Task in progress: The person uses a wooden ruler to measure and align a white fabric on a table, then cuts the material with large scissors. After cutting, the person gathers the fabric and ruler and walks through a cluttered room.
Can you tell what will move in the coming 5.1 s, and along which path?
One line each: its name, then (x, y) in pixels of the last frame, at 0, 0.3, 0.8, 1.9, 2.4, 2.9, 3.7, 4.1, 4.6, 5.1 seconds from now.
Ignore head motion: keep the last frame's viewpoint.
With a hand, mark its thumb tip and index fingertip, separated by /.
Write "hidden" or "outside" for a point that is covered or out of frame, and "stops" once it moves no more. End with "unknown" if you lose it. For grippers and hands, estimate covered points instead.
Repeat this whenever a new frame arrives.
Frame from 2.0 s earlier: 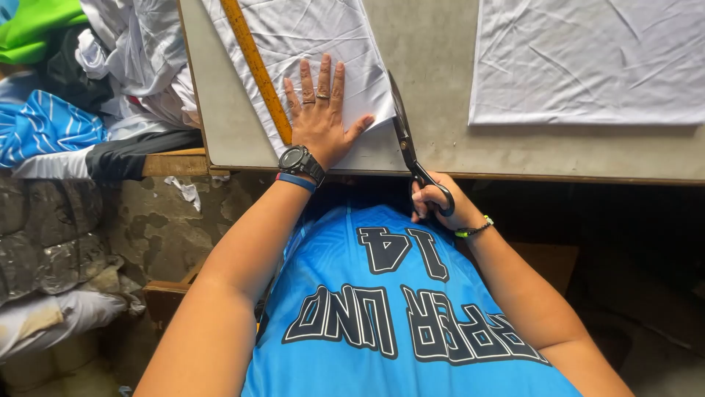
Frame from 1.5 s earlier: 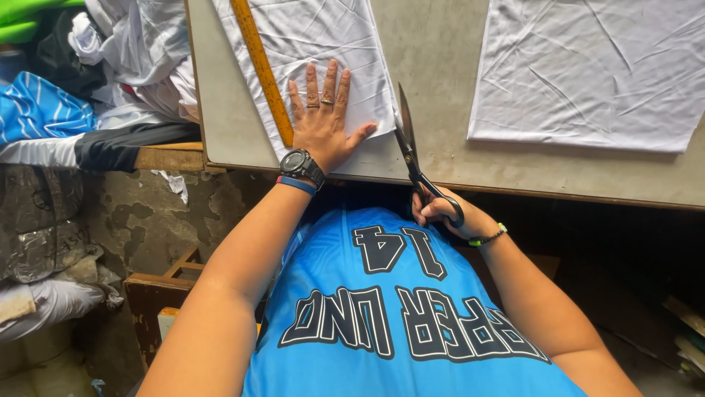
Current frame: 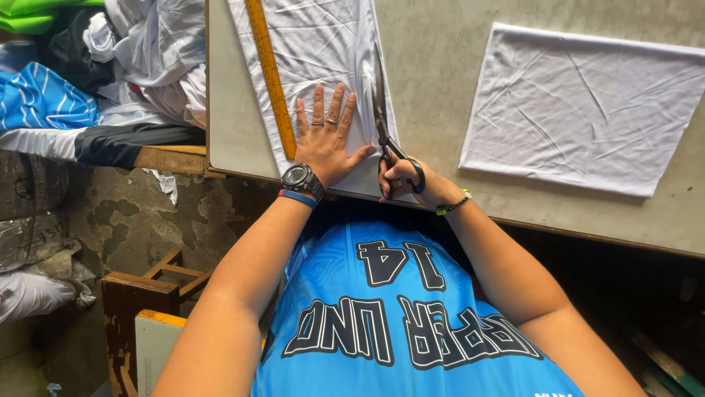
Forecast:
large black-handled scissors: (383, 132) (397, 152) (389, 129) (381, 108) (374, 104) (379, 109) (386, 106) (381, 90) stops
left hand: (376, 148)/(354, 95) (377, 149)/(355, 95) (372, 141)/(353, 95) (359, 102)/(321, 38) stops
right hand: (389, 176)/(381, 177) (401, 196)/(392, 192) (392, 174)/(385, 171) (393, 157)/(384, 158) (384, 152)/(375, 151) (387, 158)/(383, 159) (389, 150)/(391, 153) (389, 137)/(382, 137) (386, 130)/(378, 131) (384, 133)/(382, 136)

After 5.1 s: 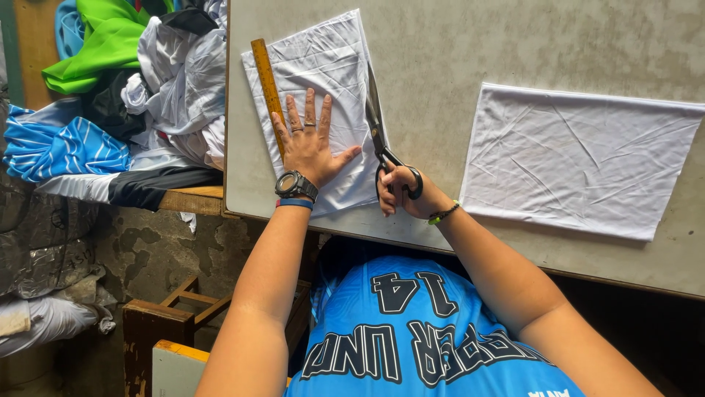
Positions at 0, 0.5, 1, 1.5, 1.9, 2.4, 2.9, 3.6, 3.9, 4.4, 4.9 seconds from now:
large black-handled scissors: (379, 141) (376, 144) (381, 126) (377, 126) (374, 115) (376, 119) (372, 111) (365, 107) (371, 107) (369, 84) (371, 75)
right hand: (384, 181)/(383, 183) (385, 187)/(381, 189) (384, 166)/(382, 169) (382, 167)/(380, 171) (375, 152)/(372, 157) (380, 160)/(375, 163) (371, 144)/(373, 150) (370, 145)/(368, 152) (376, 146)/(372, 148) (371, 121)/(369, 130) (368, 108)/(375, 115)

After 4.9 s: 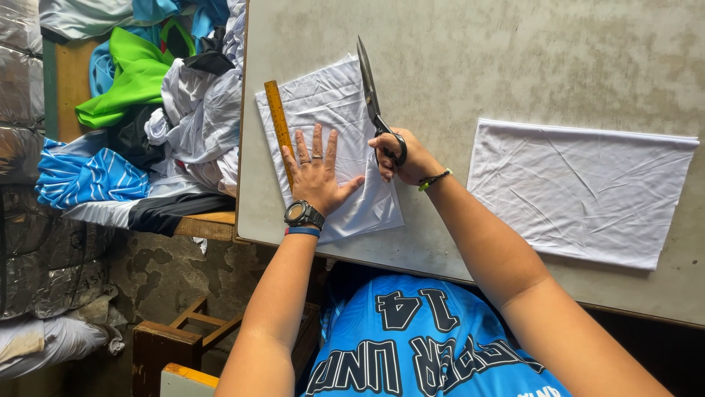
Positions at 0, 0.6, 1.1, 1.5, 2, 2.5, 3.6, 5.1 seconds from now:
large black-handled scissors: (374, 112) (429, 146) (408, 161) (410, 168) (400, 177) (392, 177) (385, 161) (375, 124)
left hand: (365, 179)/(334, 131) (369, 93)/(353, 95) (342, 82)/(343, 86) (371, 108)/(362, 105) (364, 113)/(358, 115) (360, 112)/(357, 115) (357, 114)/(357, 112) (362, 117)/(357, 108)
right hand: (372, 142)/(379, 148) (420, 183)/(425, 192) (408, 197)/(420, 199) (415, 205)/(421, 209) (407, 215)/(411, 216) (398, 216)/(405, 217) (388, 199)/(391, 202) (374, 152)/(380, 158)

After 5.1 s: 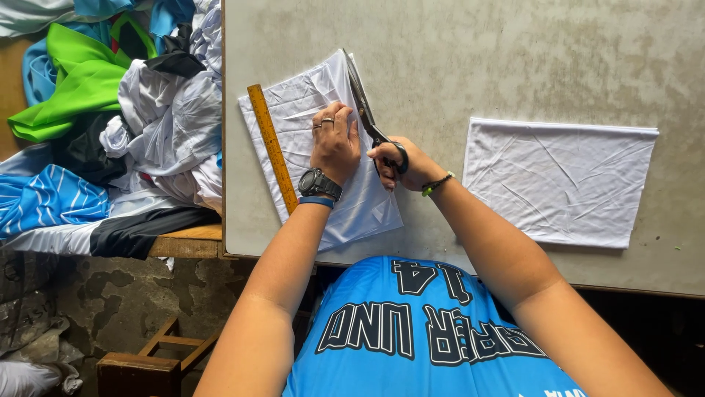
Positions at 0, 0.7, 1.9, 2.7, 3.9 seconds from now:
large black-handled scissors: (370, 126) (374, 115) (423, 268) (427, 276) (428, 277)
folded white fabric piece: (322, 151) (325, 156) (333, 167) (341, 166) (339, 163)
left hand: (355, 119)/(350, 110) (355, 122)/(352, 112) (404, 211)/(389, 209) (387, 212)/(394, 214) (397, 216)/(392, 216)
right hand: (371, 154)/(377, 159) (381, 147)/(385, 153) (434, 321)/(437, 319) stops

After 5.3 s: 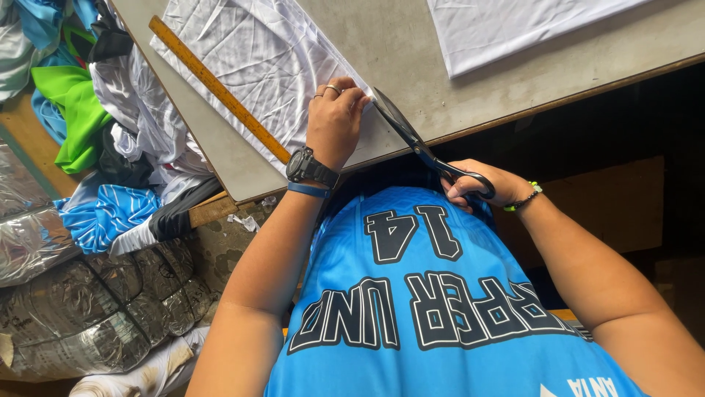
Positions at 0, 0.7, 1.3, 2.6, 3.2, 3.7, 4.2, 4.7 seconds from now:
large black-handled scissors: (422, 150) (414, 143) (425, 148) (423, 145) (411, 133) (392, 106) (402, 107) (374, 85)
left hand: (366, 95)/(361, 100) (374, 106)/(366, 98) (370, 109)/(372, 107) (375, 112)/(374, 111) (377, 110)/(374, 113) (383, 116)/(380, 118) (379, 110)/(376, 112) (385, 113)/(382, 115)
right hand: (448, 197)/(449, 194) (442, 188)/(438, 187) (458, 190)/(455, 192) (448, 185)/(456, 188) (433, 175)/(437, 179) (413, 151)/(419, 157) (433, 149)/(436, 153) (401, 129)/(404, 137)

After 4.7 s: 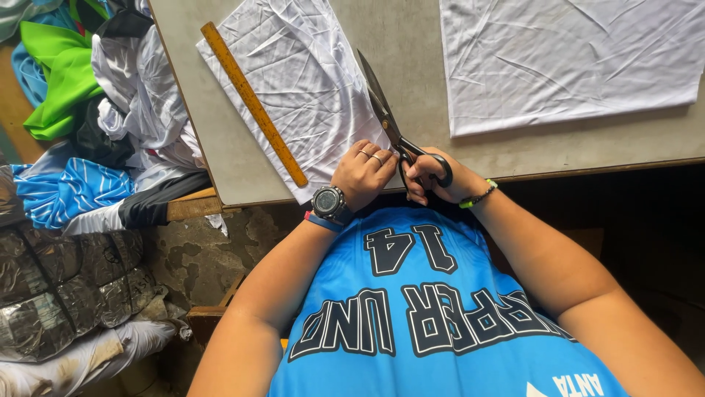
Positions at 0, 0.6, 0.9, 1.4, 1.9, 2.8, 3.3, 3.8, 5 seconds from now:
large black-handled scissors: (392, 130) (383, 103) (376, 93) (382, 90) (370, 83) (381, 89) (385, 87) (390, 72) (351, 41)
folded white fabric piece: (297, 92) (296, 88) (295, 86) (295, 81) (296, 75) (297, 70) (298, 67) (302, 69) (296, 69)
left hand: (398, 157)/(394, 157) (396, 157)/(391, 160) (395, 153)/(389, 157) (404, 161)/(394, 156) (366, 114)/(327, 63) (368, 117)/(327, 60) (340, 67)/(293, 16) stops
right hand: (408, 174)/(409, 181) (398, 146)/(403, 153) (394, 134)/(396, 140) (402, 132)/(400, 137) (389, 129)/(387, 136) (401, 128)/(403, 137) (404, 131)/(405, 136) (410, 118)/(411, 123) (365, 88)/(368, 92)

